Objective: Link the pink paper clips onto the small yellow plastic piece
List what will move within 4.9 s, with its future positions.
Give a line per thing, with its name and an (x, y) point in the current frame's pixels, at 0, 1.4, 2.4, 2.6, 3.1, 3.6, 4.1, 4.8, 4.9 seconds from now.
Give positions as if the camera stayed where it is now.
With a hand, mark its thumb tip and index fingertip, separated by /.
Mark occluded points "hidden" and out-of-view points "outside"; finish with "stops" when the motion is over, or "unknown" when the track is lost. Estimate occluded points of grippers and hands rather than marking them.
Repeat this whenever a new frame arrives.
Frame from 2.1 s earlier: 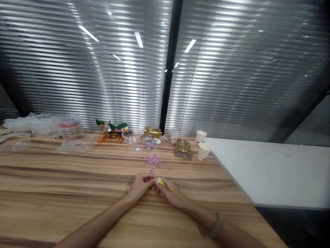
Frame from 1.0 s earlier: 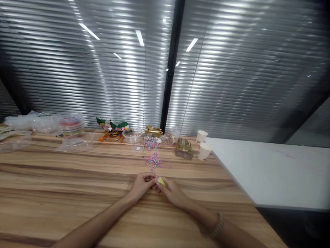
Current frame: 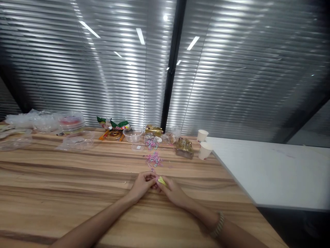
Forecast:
small yellow plastic piece: (161, 180) (160, 180) (158, 178) (157, 182) (165, 171) (156, 187) (160, 180) (169, 178) (168, 176)
left hand: (159, 179)/(159, 181) (159, 181)/(161, 178) (160, 184)/(162, 174) (162, 186)/(163, 178) (161, 181)/(165, 184) (159, 177)/(158, 185) (160, 181)/(159, 186) (163, 186)/(161, 188) (163, 185)/(162, 186)
right hand: (158, 181)/(155, 187) (162, 179)/(156, 186) (160, 180)/(155, 180) (159, 183)/(153, 183) (166, 172)/(167, 179) (160, 189)/(154, 191) (162, 182)/(156, 182) (163, 179)/(162, 180) (164, 175)/(165, 183)

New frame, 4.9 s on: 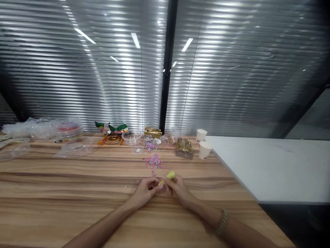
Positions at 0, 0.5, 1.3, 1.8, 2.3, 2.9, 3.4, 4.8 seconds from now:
left hand: (163, 186)/(163, 188) (156, 172)/(157, 166) (156, 174)/(158, 175) (153, 170)/(156, 166) (160, 180)/(161, 176) (159, 176)/(158, 177) (148, 170)/(150, 172) (154, 174)/(155, 178)
right hand: (164, 177)/(166, 185) (162, 175)/(163, 183) (164, 173)/(167, 182) (165, 173)/(169, 180) (164, 173)/(161, 178) (164, 174)/(165, 181) (164, 174)/(167, 181) (166, 175)/(164, 180)

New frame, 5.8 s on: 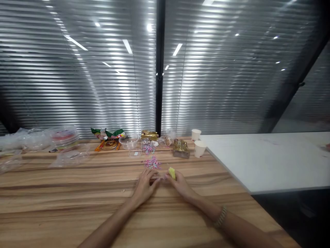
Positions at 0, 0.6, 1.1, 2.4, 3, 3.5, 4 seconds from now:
small yellow plastic piece: (172, 174) (172, 177) (169, 183) (162, 176) (161, 178) (164, 175) (161, 183)
left hand: (160, 179)/(161, 175) (162, 180)/(161, 184) (159, 183)/(166, 181) (157, 176)/(159, 172) (163, 181)/(164, 183) (164, 184)/(164, 190) (160, 177)/(161, 180)
right hand: (165, 175)/(166, 176) (164, 179)/(165, 181) (163, 184)/(162, 186) (165, 178)/(161, 182) (164, 180)/(160, 183) (167, 176)/(168, 185) (165, 186)/(162, 188)

